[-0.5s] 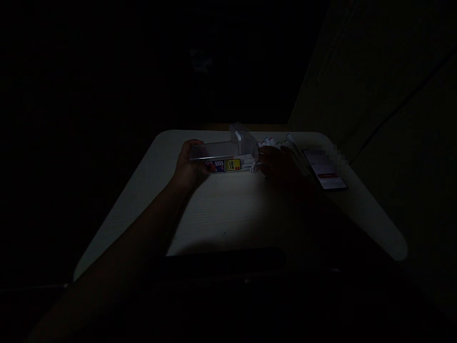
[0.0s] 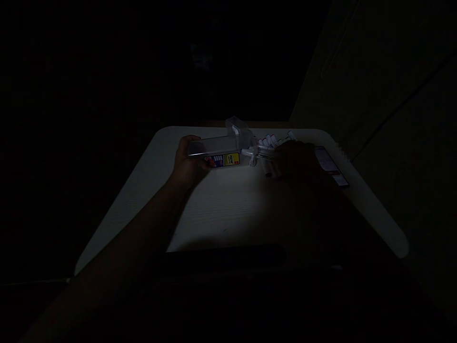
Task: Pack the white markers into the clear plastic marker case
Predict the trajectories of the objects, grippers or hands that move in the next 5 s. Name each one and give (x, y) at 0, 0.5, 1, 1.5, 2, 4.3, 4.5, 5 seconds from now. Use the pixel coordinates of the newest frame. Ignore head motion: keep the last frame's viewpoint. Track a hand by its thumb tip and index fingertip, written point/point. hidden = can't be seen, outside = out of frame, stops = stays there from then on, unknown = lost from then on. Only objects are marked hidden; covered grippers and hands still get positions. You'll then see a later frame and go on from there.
clear plastic marker case: (221, 152) (219, 149) (221, 142) (225, 138) (225, 140) (232, 139) stops
white marker with blue ends: (266, 168) (265, 165) (255, 162) (255, 162) (255, 162) hidden (263, 136) (257, 143)
left hand: (209, 157)/(195, 142) (209, 155)/(195, 141) (209, 157)/(191, 143) (216, 167)/(194, 146) (223, 174)/(211, 154) (228, 169)/(214, 140) stops
right hand: (276, 158)/(273, 151) (274, 155)/(268, 146) (282, 152)/(278, 143) stops

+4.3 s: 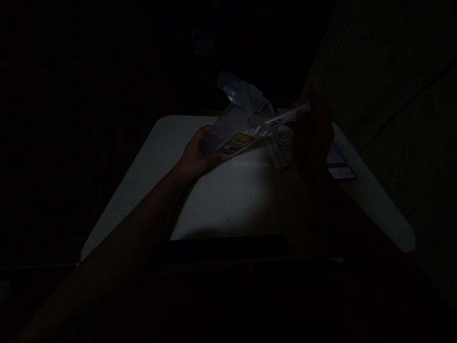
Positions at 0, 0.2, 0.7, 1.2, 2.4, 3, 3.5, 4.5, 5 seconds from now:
white marker with blue ends: hidden (268, 125) (262, 132) (247, 137) (243, 135) stops
white marker with purple ends: hidden hidden hidden hidden hidden hidden (285, 114) (289, 99) (288, 115)
left hand: (231, 160)/(216, 129) (231, 160)/(217, 130) (230, 160)/(216, 128) (229, 156)/(211, 126) (222, 154)/(204, 125) stops

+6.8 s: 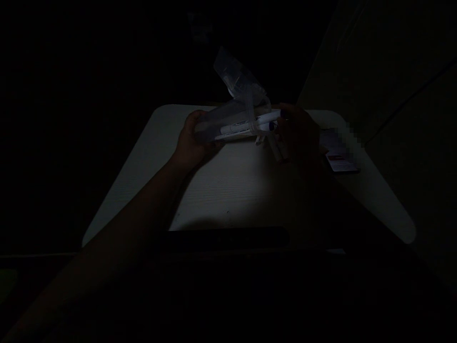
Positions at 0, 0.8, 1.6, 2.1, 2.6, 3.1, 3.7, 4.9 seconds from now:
white marker with purple ends: (251, 122) (241, 120) (240, 119) (240, 118) (240, 117) (240, 116) (239, 117) (240, 130)
white marker with pink ends: hidden hidden hidden (274, 145) (290, 118) (311, 81) (301, 98) (274, 123)
right hand: (278, 118)/(274, 107) (274, 133)/(260, 116) (274, 147)/(271, 145) (269, 151)/(274, 151) unknown

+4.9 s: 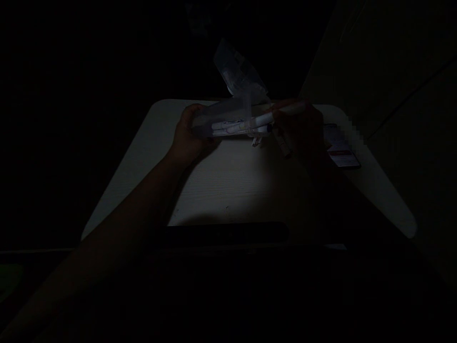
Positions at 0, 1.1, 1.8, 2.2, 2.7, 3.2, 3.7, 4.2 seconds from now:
white marker with purple ends: (239, 125) (241, 125) (241, 123) (232, 121) (236, 129) (235, 133) hidden hidden
white marker with pink ends: (273, 116) (272, 109) (272, 109) (270, 116) (265, 116) (254, 122) (247, 123) (228, 131)
right hand: (271, 109)/(272, 112) (278, 99)/(282, 102) (277, 100)/(280, 102) (274, 110)/(275, 113) (271, 113)/(281, 98) (267, 115)/(268, 113) (265, 115)/(262, 110) (252, 124)/(244, 119)

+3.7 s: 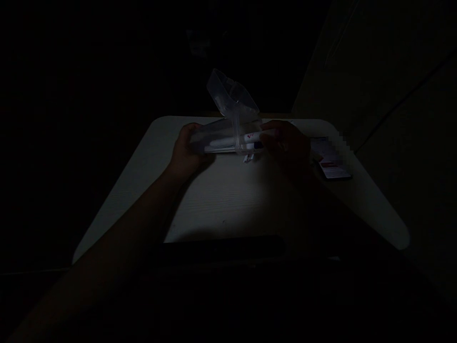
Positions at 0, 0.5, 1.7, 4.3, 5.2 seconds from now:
white marker with pink ends: (243, 140) (225, 147) (227, 145) (227, 143) (225, 141)
white marker with red ends: hidden hidden hidden (282, 127) (264, 124)
right hand: (259, 134)/(257, 128) (248, 141)/(240, 135) (268, 155)/(267, 144) (301, 115)/(302, 115) unknown

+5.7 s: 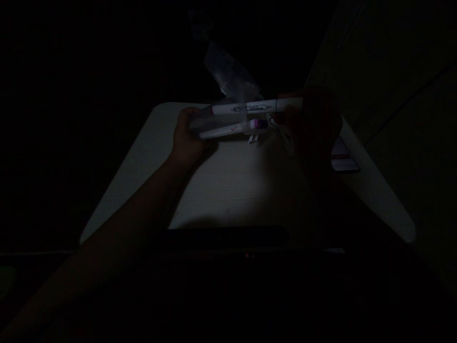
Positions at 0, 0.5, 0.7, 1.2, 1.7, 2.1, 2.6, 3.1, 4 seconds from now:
white marker with pink ends: (228, 130) hidden hidden hidden hidden hidden hidden (253, 116) (254, 117)
white marker with red ends: (257, 107) (242, 124) (241, 124) (233, 127) (226, 128) (221, 127) stops
right hand: (286, 107)/(290, 96) (269, 118)/(268, 109) (270, 116)/(266, 108) (267, 116)/(252, 110) (255, 129)/(243, 111) (242, 142)/(235, 113) (236, 153)/(236, 110) (265, 133)/(277, 109) (275, 144)/(275, 129)

